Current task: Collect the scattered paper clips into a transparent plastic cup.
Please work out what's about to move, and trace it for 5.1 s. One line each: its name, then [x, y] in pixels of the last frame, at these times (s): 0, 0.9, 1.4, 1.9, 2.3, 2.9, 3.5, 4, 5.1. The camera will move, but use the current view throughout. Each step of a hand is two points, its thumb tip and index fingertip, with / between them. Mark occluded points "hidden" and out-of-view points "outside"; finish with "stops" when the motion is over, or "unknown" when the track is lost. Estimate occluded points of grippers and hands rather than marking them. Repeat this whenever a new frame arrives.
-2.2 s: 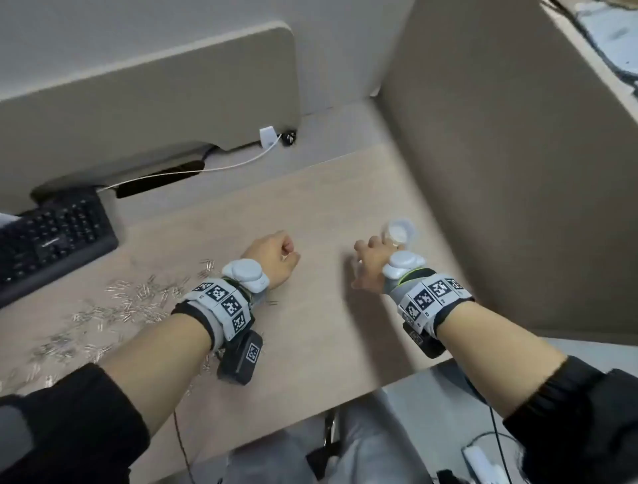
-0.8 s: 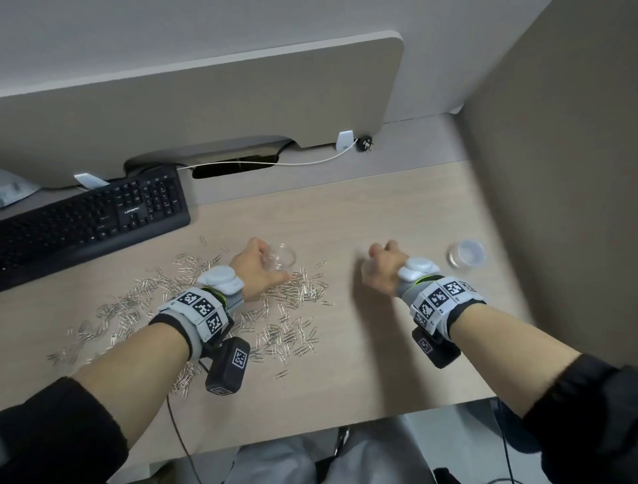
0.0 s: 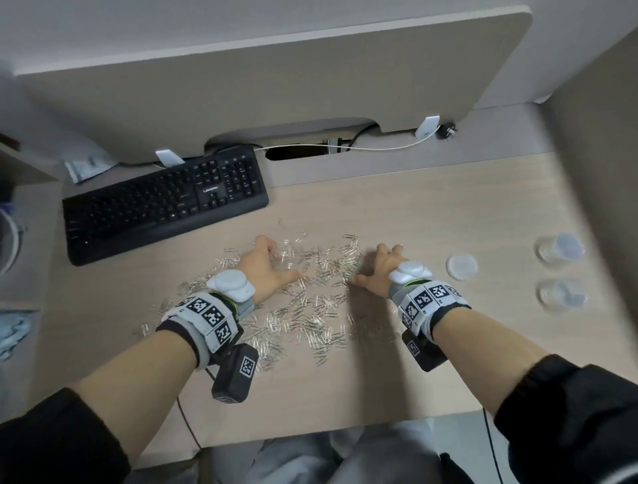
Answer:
transparent plastic cup: [288, 258] [291, 277] [309, 268] [321, 268] [312, 266] [274, 283] [233, 290] [217, 293] [242, 294]
bunch of silver paper clips: [294, 299] [282, 303] [294, 302] [305, 301] [303, 301] [284, 302] [260, 308] [258, 309] [266, 315]
left hand: [303, 272]/[277, 252] [306, 298]/[288, 266] [333, 286]/[309, 254] [341, 286]/[322, 257] [328, 284]/[309, 252] [291, 298]/[268, 268] [251, 303]/[232, 278] [235, 309]/[218, 285] [257, 314]/[239, 280]
right hand: [352, 278]/[384, 255] [335, 264]/[337, 255] [317, 262]/[315, 253] [335, 256]/[320, 259] [374, 253]/[372, 250] [330, 254]/[343, 242] [282, 282]/[297, 255] [263, 262]/[273, 232] [302, 307]/[303, 277]

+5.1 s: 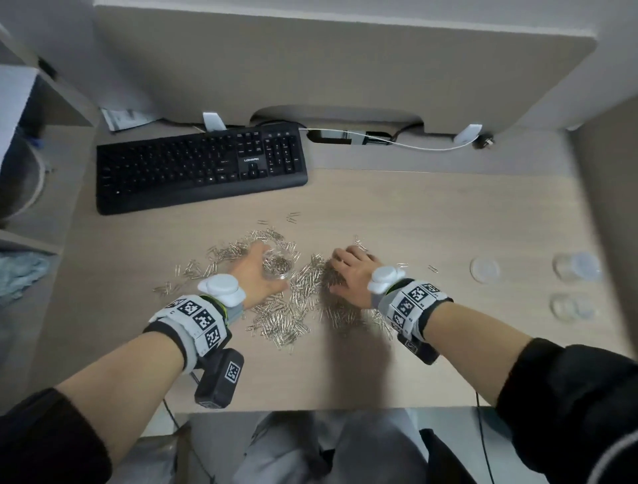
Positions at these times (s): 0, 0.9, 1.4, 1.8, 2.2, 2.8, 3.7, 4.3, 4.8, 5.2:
transparent plastic cup: [277, 263] [318, 267] [313, 268] [299, 273] [297, 276] [344, 264] [274, 279] [251, 298] [300, 284] [314, 280]
bunch of silver paper clips: [299, 287] [334, 290] [333, 290] [313, 286] [319, 282] [354, 272] [301, 286] [280, 288] [304, 291] [315, 289]
left hand: [291, 285]/[274, 250] [327, 292]/[315, 259] [328, 293]/[311, 258] [314, 297]/[306, 267] [312, 294]/[296, 262] [363, 282]/[335, 249] [289, 297]/[266, 265] [265, 317]/[242, 286] [310, 306]/[291, 270] [332, 300]/[310, 273]
right hand: [329, 286]/[331, 258] [444, 290]/[457, 293] [367, 281]/[387, 275] [330, 287]/[345, 252] [358, 274]/[349, 261] [360, 243]/[355, 242] [353, 264]/[375, 246] [323, 276]/[319, 271] [324, 262]/[319, 261] [329, 269]/[317, 273]

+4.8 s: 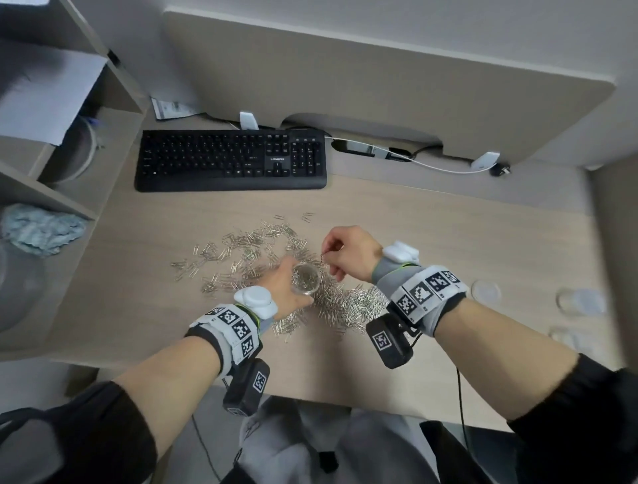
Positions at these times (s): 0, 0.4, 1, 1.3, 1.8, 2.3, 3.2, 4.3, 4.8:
transparent plastic cup: [306, 277] [320, 275] [295, 276] [282, 281] [277, 281] [306, 273] [299, 268] [283, 262] [284, 265]
bunch of silver paper clips: [309, 282] [319, 282] [314, 284] [295, 277] [299, 283] [306, 278] [302, 280] [296, 277] [296, 277]
left hand: [312, 299]/[300, 264] [333, 296]/[316, 268] [306, 293]/[289, 261] [293, 298]/[276, 266] [284, 299]/[269, 267] [314, 290]/[303, 255] [316, 287]/[298, 254] [292, 279]/[281, 249] [294, 283]/[282, 251]
right hand: [331, 259]/[326, 256] [334, 265]/[323, 267] [373, 279]/[384, 287] [316, 303]/[341, 276] [336, 283]/[329, 273] [318, 261]/[312, 256] [315, 251]/[299, 249] [364, 251]/[360, 255] [343, 268]/[344, 272]

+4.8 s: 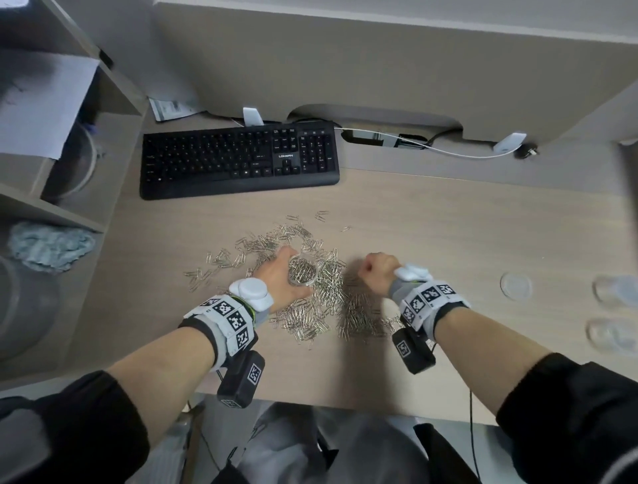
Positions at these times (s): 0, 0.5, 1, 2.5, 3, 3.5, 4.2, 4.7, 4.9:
transparent plastic cup: [302, 270] [282, 277] [284, 279] [351, 287] [339, 297] [329, 311] [306, 310] [313, 306] [332, 299]
bunch of silver paper clips: [317, 282] [303, 282] [307, 284] [339, 297] [316, 299] [316, 299] [293, 291] [309, 298] [321, 297]
left hand: [314, 289]/[298, 256] [297, 296]/[285, 265] [297, 298]/[281, 267] [365, 314]/[349, 279] [342, 316]/[341, 284] [333, 332]/[322, 292] [311, 331]/[301, 293] [318, 326]/[307, 289] [339, 320]/[323, 281]
right hand: [363, 268]/[364, 272] [322, 289]/[343, 259] [344, 276]/[339, 275] [370, 277]/[359, 273] [407, 283]/[405, 288] [420, 321]/[427, 324] [348, 328]/[362, 306] [367, 299]/[366, 300] [364, 280]/[364, 281]

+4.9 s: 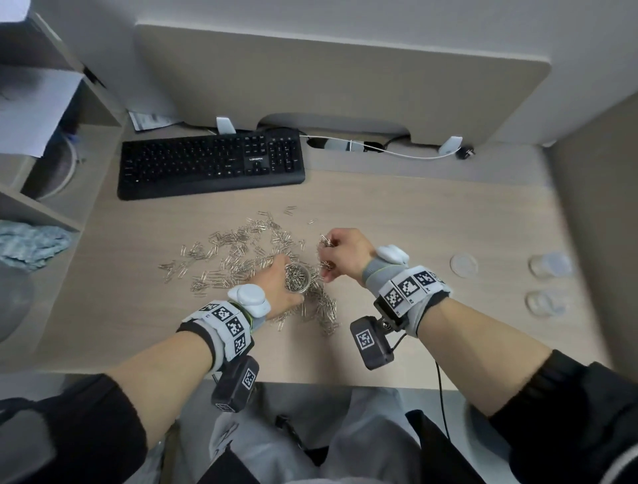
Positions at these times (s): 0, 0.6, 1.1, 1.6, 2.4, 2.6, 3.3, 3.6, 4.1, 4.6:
transparent plastic cup: [297, 277] [300, 263] [283, 262] [252, 274] [277, 269] [284, 265] [273, 262] [240, 272] [215, 282] [264, 262]
bunch of silver paper clips: [284, 270] [286, 266] [275, 269] [259, 266] [282, 268] [279, 268] [270, 271] [267, 271] [250, 274] [274, 266]
left hand: [303, 296]/[288, 262] [311, 281]/[297, 251] [292, 278]/[276, 247] [262, 289]/[245, 261] [286, 287]/[269, 255] [296, 285]/[277, 251] [286, 281]/[266, 250] [254, 286]/[230, 260] [228, 296]/[207, 273] [278, 282]/[260, 252]
right hand: [323, 256]/[323, 255] [305, 251]/[298, 252] [323, 240]/[317, 245] [286, 290]/[309, 261] [310, 258]/[305, 250] [297, 257]/[292, 250] [286, 240]/[279, 239] [290, 268]/[306, 247] [281, 271]/[272, 263] [281, 243]/[276, 239]

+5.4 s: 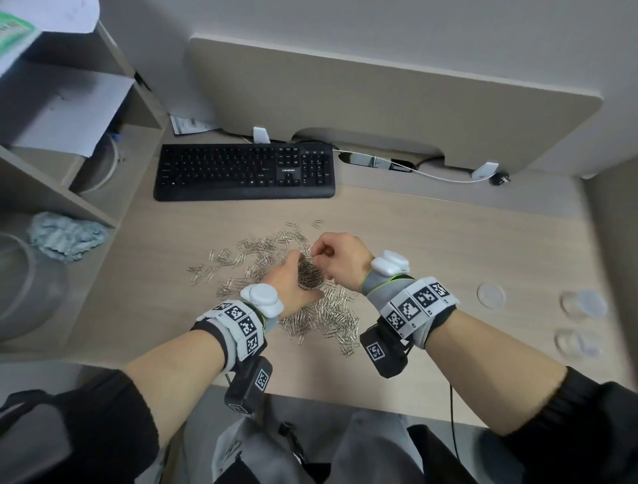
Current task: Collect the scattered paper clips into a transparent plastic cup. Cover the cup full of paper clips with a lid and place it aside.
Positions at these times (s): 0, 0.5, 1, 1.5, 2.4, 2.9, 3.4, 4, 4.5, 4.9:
transparent plastic cup: [310, 272] [313, 276] [321, 276] [340, 274] [414, 273] [416, 270] [376, 254] [322, 253] [344, 256] [419, 265]
round translucent plastic lid: [490, 295] [490, 295] [490, 295] [490, 295] [483, 288] [479, 285] [388, 248] [327, 248] [351, 251] [424, 263]
left hand: [326, 296]/[306, 262] [325, 296]/[309, 259] [330, 295]/[317, 259] [350, 292]/[337, 258] [420, 292]/[410, 261] [419, 287]/[412, 257] [384, 272]/[374, 241] [333, 276]/[326, 247] [354, 279]/[349, 247] [415, 292]/[412, 248]
right hand: [318, 259]/[313, 258] [310, 269]/[326, 259] [327, 256]/[335, 261] [339, 261]/[352, 262] [453, 267]/[457, 271] [482, 294]/[480, 282] [381, 261]/[389, 235] [324, 268]/[327, 235] [346, 270]/[351, 245] [415, 275]/[426, 258]

